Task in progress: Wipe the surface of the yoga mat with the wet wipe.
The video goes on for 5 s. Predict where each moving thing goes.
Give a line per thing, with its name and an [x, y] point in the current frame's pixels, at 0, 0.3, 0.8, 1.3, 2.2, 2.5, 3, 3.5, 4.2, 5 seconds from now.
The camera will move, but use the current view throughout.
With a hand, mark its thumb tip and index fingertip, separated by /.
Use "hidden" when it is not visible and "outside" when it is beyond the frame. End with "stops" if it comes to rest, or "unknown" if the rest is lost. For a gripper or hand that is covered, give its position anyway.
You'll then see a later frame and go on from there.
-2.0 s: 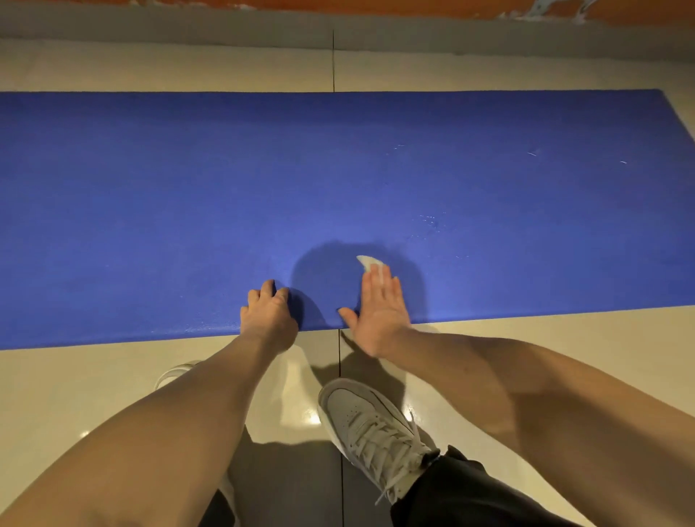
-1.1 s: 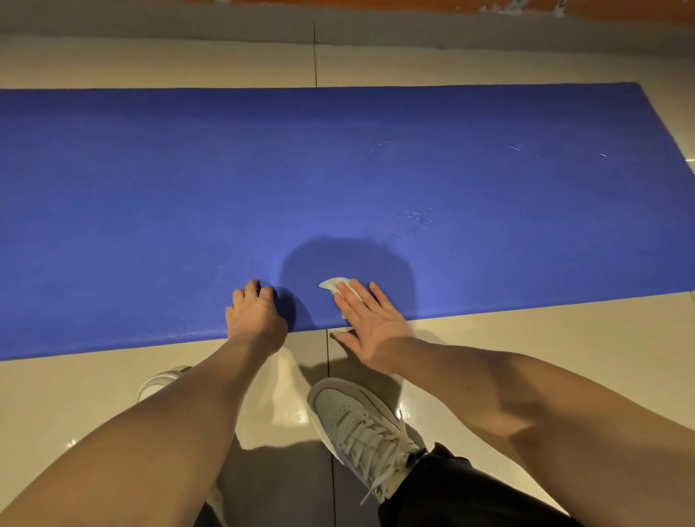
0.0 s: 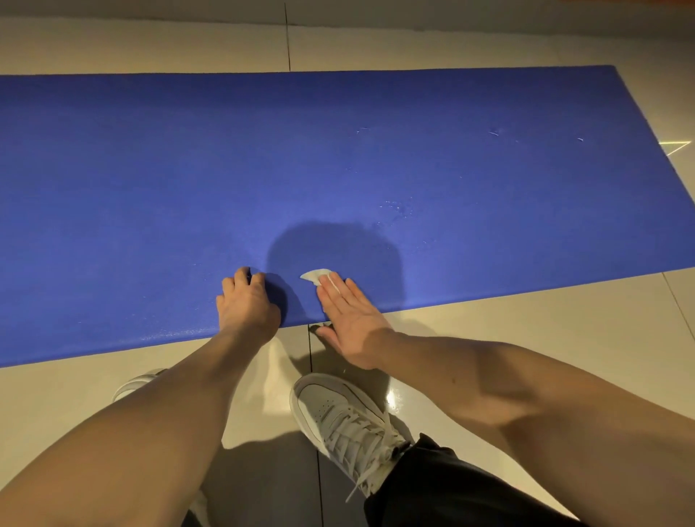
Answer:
white wet wipe: [321, 280] [347, 277] [318, 296] [322, 298] [347, 271] [325, 281] [371, 251] [379, 227] [358, 214] [307, 213]
left hand: [265, 304]/[258, 276] [265, 306]/[257, 277] [311, 295]/[300, 271] [308, 292]/[307, 295] [298, 295]/[293, 266] [300, 300]/[287, 262] [300, 300]/[289, 262] [297, 290]/[288, 261] [289, 263]/[271, 233] [282, 244]/[264, 214]
right hand: [319, 324]/[321, 283] [363, 314]/[350, 275] [329, 294]/[323, 287] [329, 281]/[342, 282] [354, 286]/[346, 266] [318, 320]/[321, 283] [343, 280]/[367, 251] [353, 257]/[370, 228] [330, 242]/[347, 215] [303, 247]/[304, 216]

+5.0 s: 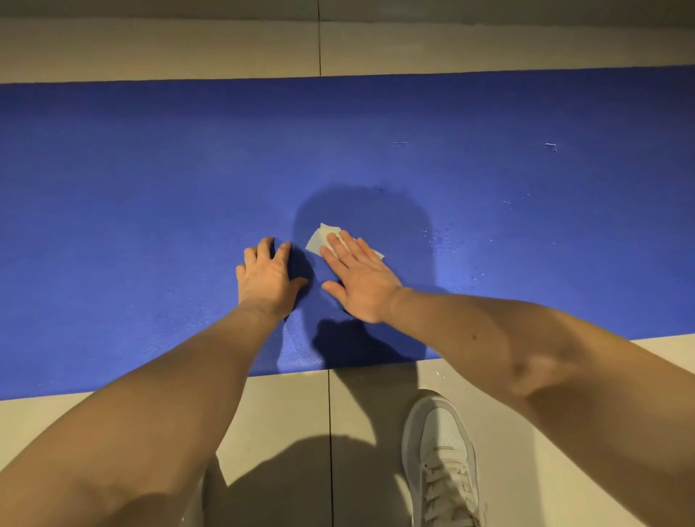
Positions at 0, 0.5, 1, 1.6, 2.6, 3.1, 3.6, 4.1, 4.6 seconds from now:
white wet wipe: [332, 243] [326, 223] [335, 196] [325, 184] [343, 132] [359, 113] [333, 106] [319, 104] [320, 97]
left hand: [304, 277]/[285, 242] [298, 263]/[276, 230] [298, 246]/[277, 216] [297, 227]/[276, 199] [301, 208]/[280, 181] [302, 201]/[281, 174] [304, 193]/[284, 166] [310, 183]/[291, 158] [311, 181]/[291, 153]
right hand: [326, 282]/[328, 245] [311, 261]/[321, 225] [315, 229]/[332, 198] [308, 215]/[324, 184] [323, 156]/[340, 132] [339, 136]/[357, 114] [321, 135]/[325, 109] [308, 130]/[313, 108] [300, 123]/[313, 102]

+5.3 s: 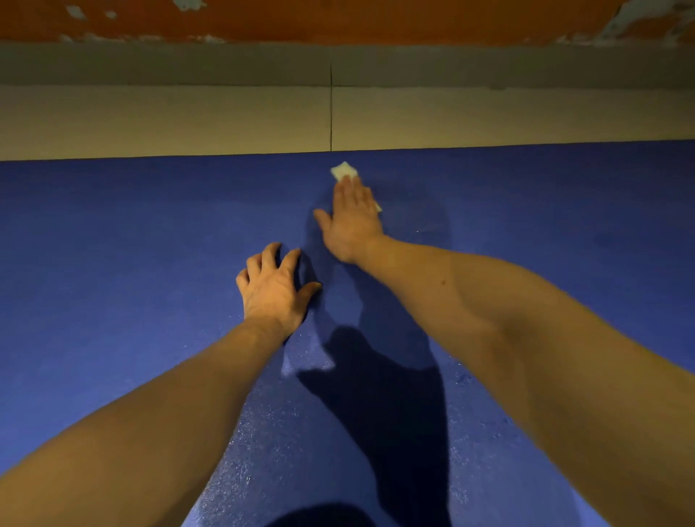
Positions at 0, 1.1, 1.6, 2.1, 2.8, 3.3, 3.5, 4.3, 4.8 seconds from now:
white wet wipe: [349, 178] [353, 263] [376, 296] [399, 325] [379, 390] [386, 489] outside outside outside
left hand: [317, 280]/[295, 247] [288, 354]/[272, 313] [294, 394]/[279, 347] [298, 431]/[281, 380] [322, 455]/[296, 395] [360, 486]/[339, 444] outside/[376, 521] outside outside
right hand: [321, 212]/[347, 185] [324, 310]/[350, 268] [345, 344]/[371, 302] [366, 375]/[392, 329] [349, 456]/[374, 400] [379, 482]/[379, 461] [397, 520]/[390, 518] outside outside

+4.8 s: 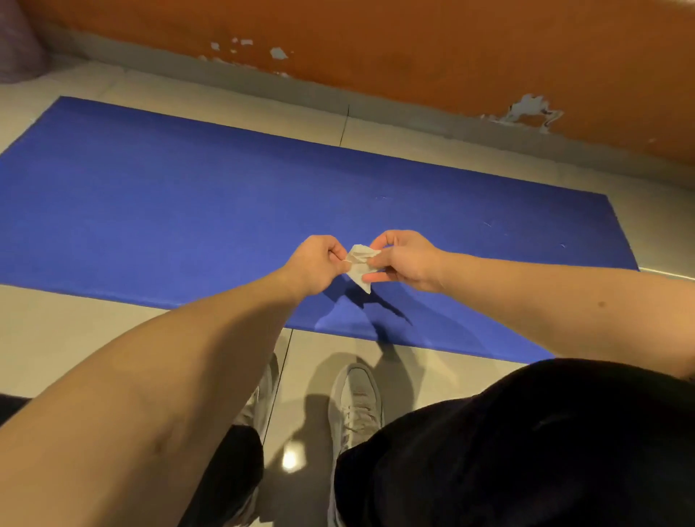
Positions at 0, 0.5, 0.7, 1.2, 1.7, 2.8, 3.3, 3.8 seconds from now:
white wet wipe: [363, 266] [383, 276] [370, 280] [352, 297] [340, 296] [391, 297] [404, 282] [390, 264]
left hand: [345, 265]/[341, 263] [336, 285]/[337, 281] [324, 295]/[324, 286] [324, 307]/[316, 273] [325, 302]/[317, 273] [325, 307]/[317, 272] [327, 299]/[317, 274] [328, 288]/[318, 260]
right hand: [371, 267]/[372, 256] [388, 272]/[381, 260] [380, 281]/[373, 283] [331, 326]/[332, 297] [324, 321]/[326, 292] [358, 316]/[388, 296] [373, 297]/[399, 279] [367, 285]/[385, 263]

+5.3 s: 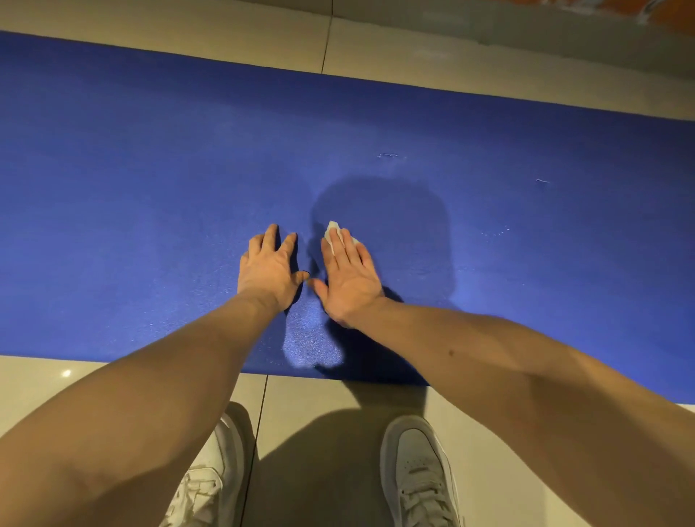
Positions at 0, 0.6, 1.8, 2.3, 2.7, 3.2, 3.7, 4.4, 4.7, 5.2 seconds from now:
white wet wipe: [337, 236] [326, 220] [324, 185] [342, 164] [390, 145] [370, 129] [347, 119] [394, 100] [336, 89] [360, 87]
left hand: [307, 270]/[289, 230] [307, 259]/[285, 226] [300, 229]/[285, 197] [302, 221]/[287, 191] [304, 211]/[289, 181] [305, 195]/[289, 166] [304, 182]/[287, 151] [309, 171]/[291, 143] stops
right hand: [314, 278]/[332, 235] [307, 260]/[320, 220] [310, 219]/[320, 183] [318, 194]/[339, 162] [353, 170]/[384, 147] [345, 158]/[366, 130] [329, 150]/[344, 119] [358, 116]/[388, 99] [316, 118]/[333, 91] [328, 111]/[359, 89]

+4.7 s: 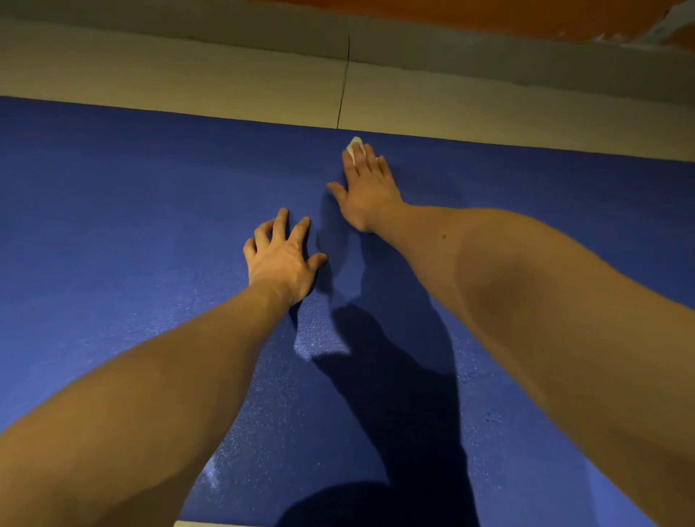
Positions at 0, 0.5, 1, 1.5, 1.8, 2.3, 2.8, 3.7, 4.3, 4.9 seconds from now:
white wet wipe: [356, 150] [383, 148] [441, 162] [444, 188] [358, 217] [350, 234] [355, 278] [424, 315] [381, 394] [392, 415]
left hand: [324, 250]/[303, 214] [323, 251]/[303, 215] [322, 251]/[303, 216] [323, 258]/[302, 219] [322, 270]/[300, 229] [319, 287]/[297, 245] [315, 323]/[293, 278] [315, 385]/[296, 332] [364, 401]/[362, 392] [387, 430]/[384, 433]
right hand: [332, 184]/[351, 151] [347, 176]/[382, 148] [396, 181]/[437, 163] [407, 213]/[442, 185] [336, 262]/[356, 220] [330, 280]/[351, 235] [326, 325]/[349, 275] [384, 356]/[408, 311] [387, 383]/[383, 373] [392, 392]/[394, 399]

